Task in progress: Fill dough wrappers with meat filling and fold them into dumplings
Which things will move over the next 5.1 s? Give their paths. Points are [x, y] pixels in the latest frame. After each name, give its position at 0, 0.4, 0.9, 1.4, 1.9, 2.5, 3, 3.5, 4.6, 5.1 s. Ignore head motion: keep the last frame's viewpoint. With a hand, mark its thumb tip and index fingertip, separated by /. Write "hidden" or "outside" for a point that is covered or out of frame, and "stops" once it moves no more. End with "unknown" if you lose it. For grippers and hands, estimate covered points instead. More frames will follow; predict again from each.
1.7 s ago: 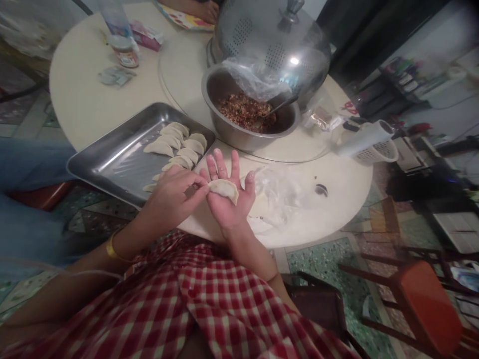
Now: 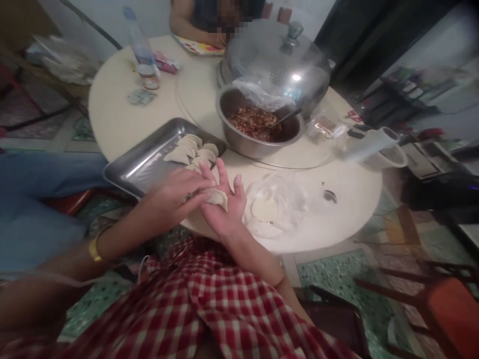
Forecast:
folded crescent dumpling: [215, 197] [199, 200] [199, 196] [168, 165] stops
left hand: [208, 194]/[215, 193] [193, 191]/[199, 195] [194, 189]/[201, 192] [166, 157]/[168, 160] [169, 161]/[173, 163] [152, 152]/[154, 154] [156, 165]/[156, 166] [168, 156]/[169, 159] [269, 199]/[267, 200] [273, 203]/[266, 206]
right hand: [238, 172]/[217, 159] [219, 170]/[198, 161] [222, 169]/[204, 160] [263, 171]/[244, 158] [272, 171]/[253, 159] [320, 199]/[300, 183] [325, 213]/[305, 197] [330, 221]/[311, 204] [284, 215]/[278, 208] [276, 208]/[273, 203]

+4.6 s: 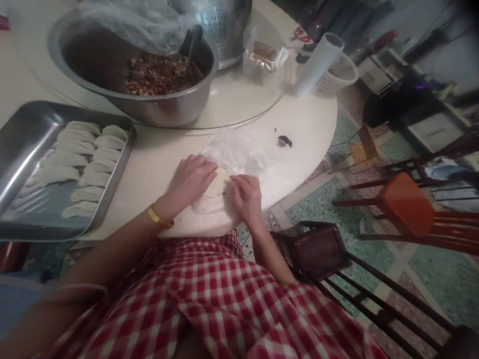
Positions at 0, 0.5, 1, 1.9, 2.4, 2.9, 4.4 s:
round dough wrapper: [217, 182] [215, 182] [199, 181] [185, 157] [183, 168] stops
metal spoon: [191, 52] [191, 52] [191, 52] [188, 54] [135, 35] [134, 48] [142, 71]
left hand: [214, 172]/[215, 173] [212, 177]/[211, 181] [178, 151]/[211, 163] [172, 146]/[185, 139] [158, 149]/[183, 154] [158, 149]/[186, 155] [158, 147]/[190, 155]
right hand: [233, 184]/[226, 178] [220, 180]/[217, 175] [189, 167]/[191, 170] [196, 33]/[199, 30] [129, 13]/[136, 33] [128, 45]/[134, 58] [137, 59]/[145, 82]

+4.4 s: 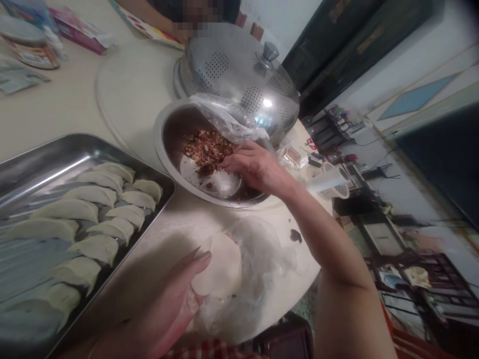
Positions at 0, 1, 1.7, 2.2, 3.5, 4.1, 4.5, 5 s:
round dough wrapper: [217, 265] [212, 257] [203, 240] [205, 242] [204, 241] [209, 244] [210, 242] [208, 240]
metal spoon: [223, 163] [213, 154] [241, 257] [247, 261] [266, 241] [261, 260] [250, 282] [264, 290]
left hand: [215, 252]/[224, 243] [202, 244]/[218, 235] [180, 219]/[214, 214] [188, 221]/[219, 221] [196, 224]/[212, 217] [192, 222]/[218, 217] [193, 221]/[219, 218] [190, 222]/[218, 213]
right hand: [230, 162]/[221, 172] [231, 146]/[225, 147] [282, 276]/[266, 271] [293, 283]/[276, 280] [307, 232]/[296, 236] [305, 253]/[294, 252] [276, 278]/[269, 275] [304, 275]/[298, 274]

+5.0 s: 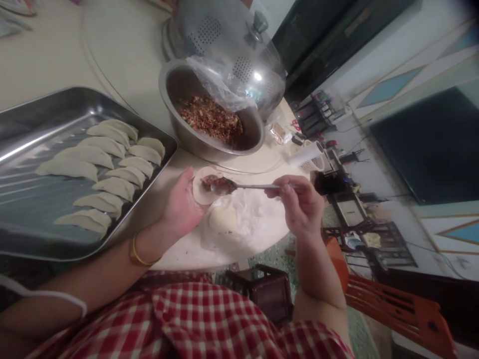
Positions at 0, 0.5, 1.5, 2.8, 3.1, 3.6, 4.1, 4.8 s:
round dough wrapper: [208, 185] [206, 185] [207, 190] [237, 231] [236, 240] [231, 230] [228, 225] [231, 220]
metal spoon: [253, 186] [263, 128] [264, 105] [240, 111] stops
left hand: [193, 171]/[215, 165] [189, 170]/[213, 165] [197, 176]/[215, 171] [232, 210]/[248, 207] [233, 215]/[247, 208] [222, 203]/[246, 206] [222, 198]/[241, 201] [223, 196]/[244, 198]
right hand: [278, 187]/[274, 183] [292, 133]/[284, 132] [277, 106]/[270, 102] [295, 246]/[277, 223] [251, 242]/[239, 218] [257, 253]/[248, 217] [289, 209]/[278, 202] [295, 239]/[277, 213]

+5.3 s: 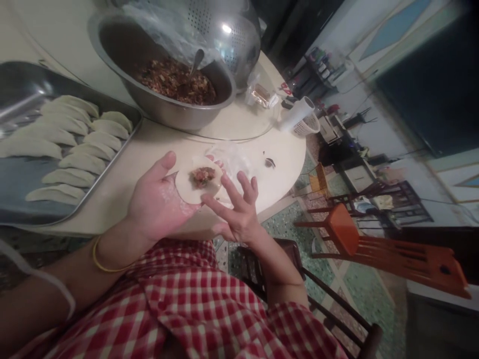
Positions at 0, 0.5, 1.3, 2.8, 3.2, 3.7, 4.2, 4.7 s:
round dough wrapper: [199, 181] [204, 186] [210, 190] [202, 181] [195, 176] [198, 179] [197, 179] [194, 179]
left hand: [181, 153]/[214, 153] [184, 158]/[221, 160] [192, 162]/[221, 164] [173, 155]/[209, 154] [158, 152]/[199, 149] [159, 151]/[201, 150] [161, 152]/[198, 152] [162, 150]/[197, 152]
right hand: [198, 232]/[198, 198] [183, 243]/[184, 197] [268, 164]/[260, 166] [169, 234]/[177, 191] [180, 239]/[182, 201] [205, 212]/[179, 195] [182, 239]/[186, 200] [196, 224]/[193, 203]

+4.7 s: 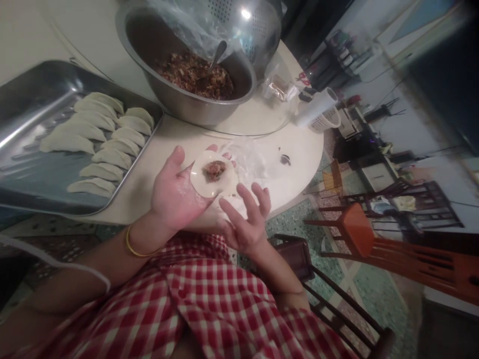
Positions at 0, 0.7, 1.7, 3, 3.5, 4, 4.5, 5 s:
round dough wrapper: [213, 175] [221, 187] [221, 200] [228, 203] [229, 200] [228, 196] [223, 192] [219, 190]
left hand: [185, 146]/[216, 148] [206, 158]/[230, 162] [232, 182]/[241, 171] [235, 196]/[242, 195] [237, 195]/[243, 186] [223, 189]/[221, 192] [217, 189]/[217, 194] [215, 183]/[212, 184]
right hand: [217, 219]/[215, 199] [227, 204]/[225, 204] [228, 213]/[223, 218] [238, 201]/[239, 202] [232, 195]/[228, 188] [239, 196]/[237, 187] [231, 197]/[235, 189] [221, 198]/[222, 184]

